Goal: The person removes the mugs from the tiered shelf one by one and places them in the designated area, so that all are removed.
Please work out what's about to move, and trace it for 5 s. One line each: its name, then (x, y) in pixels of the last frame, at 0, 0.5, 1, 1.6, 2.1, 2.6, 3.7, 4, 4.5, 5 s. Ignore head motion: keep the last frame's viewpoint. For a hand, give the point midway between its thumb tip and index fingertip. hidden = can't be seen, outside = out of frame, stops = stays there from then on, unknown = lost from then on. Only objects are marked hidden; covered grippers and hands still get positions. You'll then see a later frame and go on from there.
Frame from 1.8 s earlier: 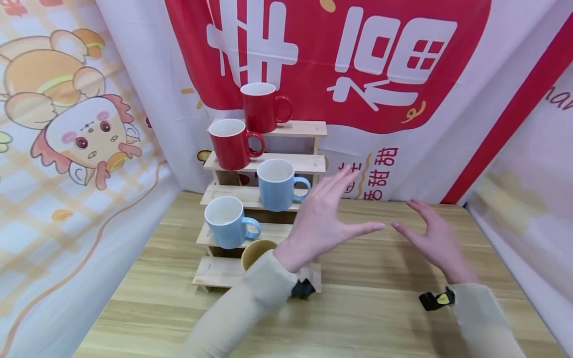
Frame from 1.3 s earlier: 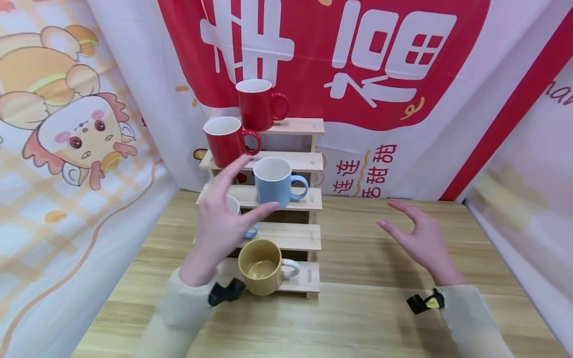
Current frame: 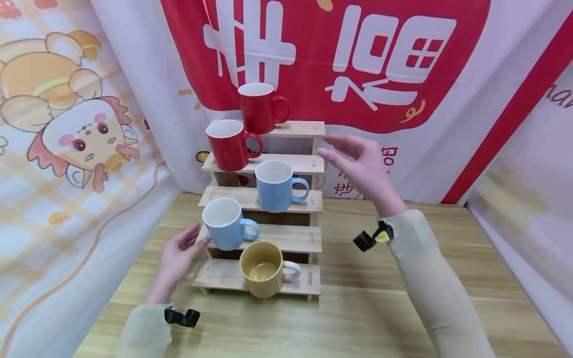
red mug: (258, 107) (258, 107) (258, 107) (261, 106) (263, 106) (270, 108) (404, 149) (431, 170) (409, 194) (375, 202)
right hand: (318, 144) (297, 113) (272, 102) (274, 101) (274, 106) (285, 109) (430, 157) (456, 180) (427, 205) (385, 211)

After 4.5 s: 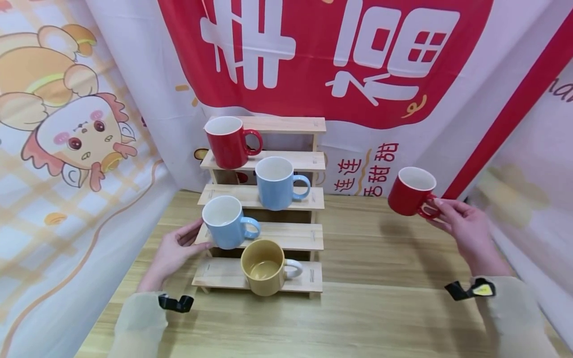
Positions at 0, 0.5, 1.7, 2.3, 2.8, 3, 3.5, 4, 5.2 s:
red mug: (412, 191) (376, 198) (352, 197) stops
right hand: (428, 201) (386, 207) (355, 205) (351, 207) (362, 185) (355, 173) (310, 155) (267, 132) (241, 135)

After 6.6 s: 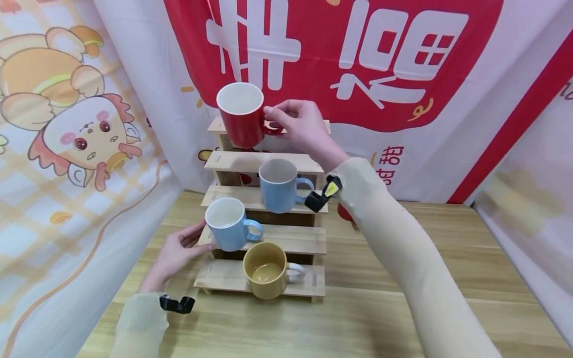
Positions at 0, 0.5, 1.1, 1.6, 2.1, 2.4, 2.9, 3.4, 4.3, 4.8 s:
red mug: (243, 114) (298, 123) (381, 156) (412, 175) (406, 186) (404, 191) (400, 198) (387, 204) (380, 204) (380, 203)
right hand: (261, 113) (320, 123) (403, 161) (431, 183) (421, 194) (416, 199) (409, 204) (395, 210) (382, 211) (388, 210)

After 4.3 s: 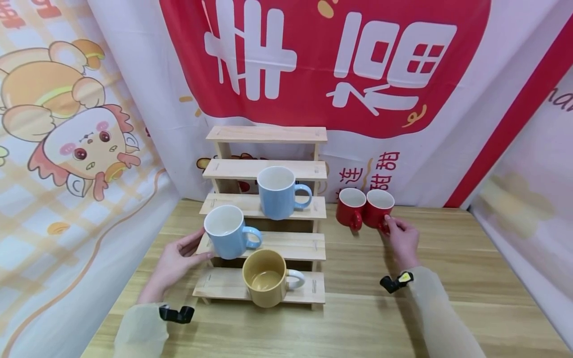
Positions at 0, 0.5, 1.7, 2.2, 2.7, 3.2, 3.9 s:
right hand: (381, 217) (386, 215) (339, 203) (307, 194) (295, 184) (294, 186) (299, 191)

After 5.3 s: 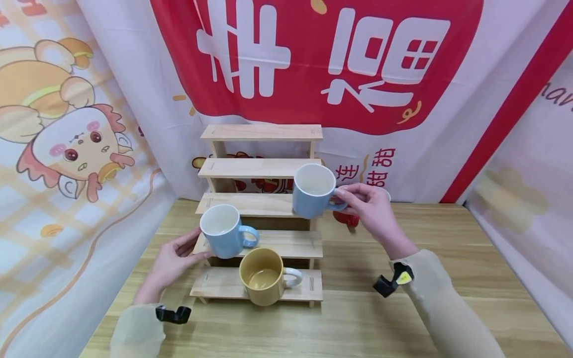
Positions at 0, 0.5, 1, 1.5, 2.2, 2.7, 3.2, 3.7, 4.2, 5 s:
light blue mug: (313, 191) (348, 202) (384, 206) (417, 201) (424, 191) (415, 195) (405, 204) (402, 205) stops
right hand: (332, 192) (367, 204) (402, 211) (434, 210) (438, 198) (424, 201) (414, 208) (408, 211) (406, 214) (415, 209)

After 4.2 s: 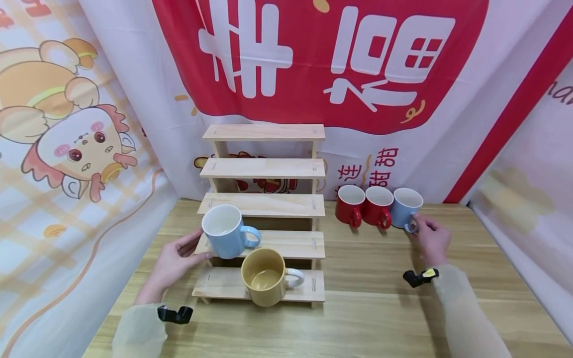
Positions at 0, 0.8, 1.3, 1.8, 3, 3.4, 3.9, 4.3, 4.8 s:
right hand: (409, 214) (418, 210) (418, 193) (381, 192) (286, 216) (263, 223) (246, 230) stops

